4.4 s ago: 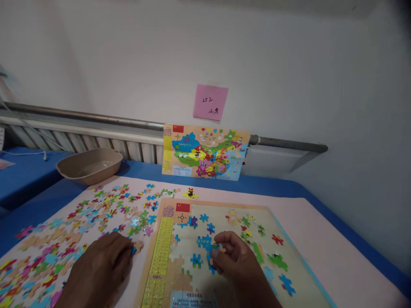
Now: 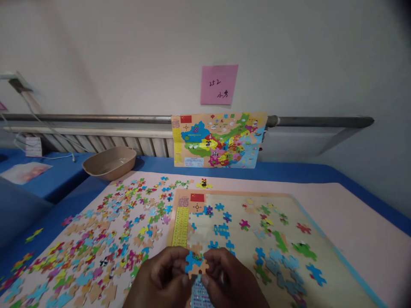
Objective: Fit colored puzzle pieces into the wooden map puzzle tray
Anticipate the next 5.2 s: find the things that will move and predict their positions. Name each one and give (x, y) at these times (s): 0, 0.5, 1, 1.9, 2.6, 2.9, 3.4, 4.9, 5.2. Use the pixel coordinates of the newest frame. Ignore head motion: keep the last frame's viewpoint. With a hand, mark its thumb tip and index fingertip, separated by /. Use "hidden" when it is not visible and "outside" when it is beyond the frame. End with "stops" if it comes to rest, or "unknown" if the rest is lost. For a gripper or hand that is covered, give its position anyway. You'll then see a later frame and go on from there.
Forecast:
blue and tan puzzle piece: (196, 264) (199, 261) (202, 259) (209, 214) (210, 219) stops

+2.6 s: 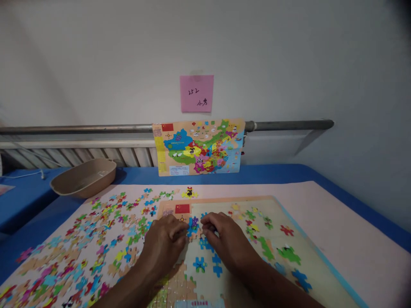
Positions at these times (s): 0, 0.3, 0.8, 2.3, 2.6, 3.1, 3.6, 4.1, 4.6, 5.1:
left hand: (178, 235)/(189, 230) (177, 236)/(188, 231) (178, 236)/(186, 234) (187, 242)/(192, 246) (186, 243)/(191, 247) (188, 245)/(192, 248) (185, 239)/(190, 243) (184, 242)/(188, 248) (185, 243)/(188, 250) (185, 238)/(187, 244)
right hand: (205, 230)/(201, 227) (206, 231)/(203, 232) (204, 235)/(200, 233) (208, 237)/(200, 233) (208, 239)/(199, 234) (207, 240)/(198, 234) (206, 238)/(199, 233) (204, 237)/(202, 238) stops

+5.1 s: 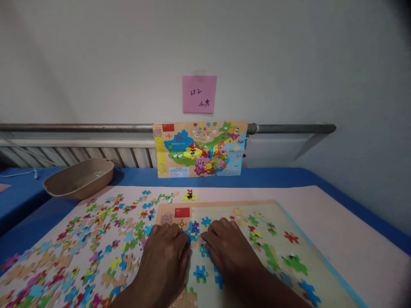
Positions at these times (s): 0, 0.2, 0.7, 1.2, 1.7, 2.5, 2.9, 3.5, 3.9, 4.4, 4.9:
left hand: (185, 245)/(187, 251) (184, 244)/(187, 250) (183, 245)/(184, 248) (184, 245)/(185, 247) (184, 245)/(184, 247) (183, 244)/(186, 243) (182, 244)/(187, 240) (184, 243)/(185, 244) (185, 242)/(188, 239) (190, 241)/(194, 248) (190, 239)/(192, 248)
right hand: (204, 242)/(205, 244) (204, 239)/(206, 243) (204, 238)/(204, 243) (206, 239)/(208, 242) (205, 236)/(206, 241) (206, 239)/(206, 241) (206, 239)/(206, 241) (204, 235)/(203, 234) (204, 236)/(201, 238) stops

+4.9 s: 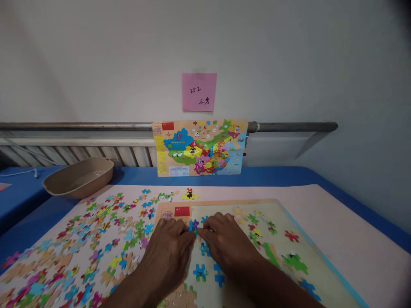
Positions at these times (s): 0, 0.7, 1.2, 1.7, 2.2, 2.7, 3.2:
left hand: (190, 238)/(192, 247) (181, 239)/(186, 245) (183, 240)/(188, 243) (185, 236)/(189, 243) (178, 233)/(190, 233) (186, 237)/(190, 244) (188, 239)/(192, 245)

